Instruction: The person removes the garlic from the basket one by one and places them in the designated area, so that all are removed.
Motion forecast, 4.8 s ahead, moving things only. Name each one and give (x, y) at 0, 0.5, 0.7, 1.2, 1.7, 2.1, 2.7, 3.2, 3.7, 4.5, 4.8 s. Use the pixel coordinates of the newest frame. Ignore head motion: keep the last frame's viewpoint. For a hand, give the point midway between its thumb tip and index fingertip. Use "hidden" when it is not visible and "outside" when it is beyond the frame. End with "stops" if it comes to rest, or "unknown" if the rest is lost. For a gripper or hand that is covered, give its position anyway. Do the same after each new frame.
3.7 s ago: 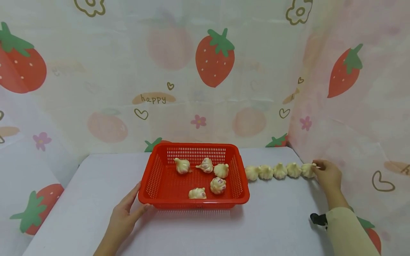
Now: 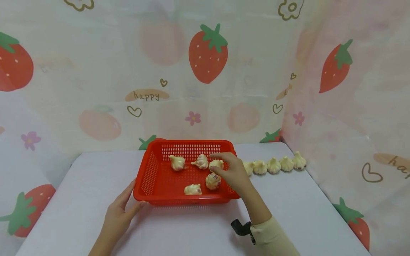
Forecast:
white garlic bulb: (193, 190) (193, 190) (193, 190) (193, 190) (193, 190) (191, 190) (192, 190) (192, 190) (188, 187) (194, 182) (200, 176)
right hand: (207, 160) (196, 169) (192, 171) (193, 177) (193, 182) (193, 185) (196, 186) (197, 187) (194, 180) (195, 170) (202, 166)

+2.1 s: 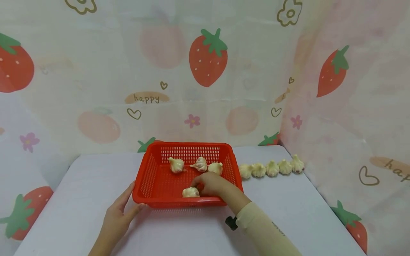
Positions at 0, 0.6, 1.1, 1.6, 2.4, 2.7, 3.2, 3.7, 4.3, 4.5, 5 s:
white garlic bulb: (190, 193) (191, 192) (192, 192) (187, 190) (194, 184) (199, 178) (221, 173) (240, 168) (253, 173) (253, 177) (251, 185)
right hand: (193, 187) (195, 188) (196, 190) (193, 183) (194, 172) (202, 168) (225, 165) (243, 161) (254, 167) (253, 170) (250, 175)

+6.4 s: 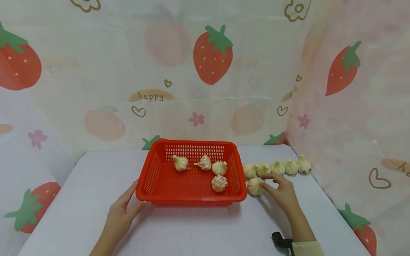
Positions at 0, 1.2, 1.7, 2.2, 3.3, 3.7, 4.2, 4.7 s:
right hand: (254, 176) (230, 144) (199, 136) (178, 142) (170, 156) (173, 157) (174, 158) (175, 155)

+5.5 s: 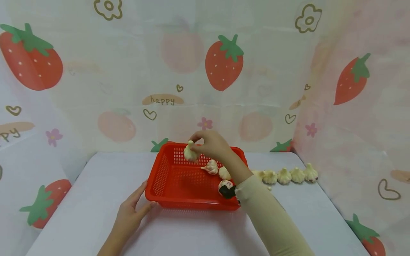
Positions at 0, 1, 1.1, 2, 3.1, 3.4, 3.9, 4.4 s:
white garlic bulb: (192, 153) (218, 159) (223, 160) (261, 167) (282, 180) (280, 183) (281, 186) (280, 190)
right hand: (188, 144) (218, 154) (223, 155) (261, 163) (279, 175) (277, 177) (278, 179) (277, 181)

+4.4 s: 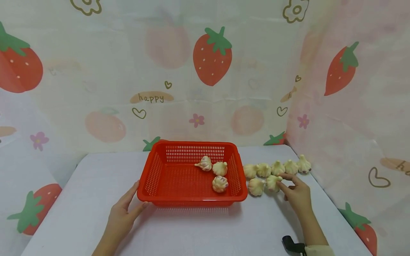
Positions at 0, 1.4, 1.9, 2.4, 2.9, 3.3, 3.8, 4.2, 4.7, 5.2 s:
right hand: (270, 175) (266, 177) (268, 175) (266, 177) (265, 179) (268, 177) (267, 177) (267, 177) (272, 169) (253, 158)

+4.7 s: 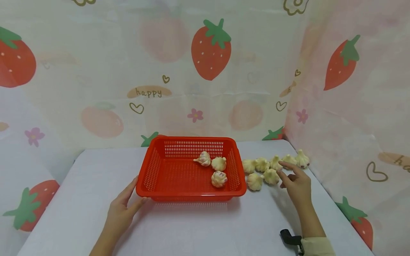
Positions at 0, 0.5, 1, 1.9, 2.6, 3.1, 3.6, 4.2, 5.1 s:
right hand: (270, 164) (252, 153) (226, 141) (191, 138) (189, 148) (191, 156) (192, 157) (194, 159) (195, 162)

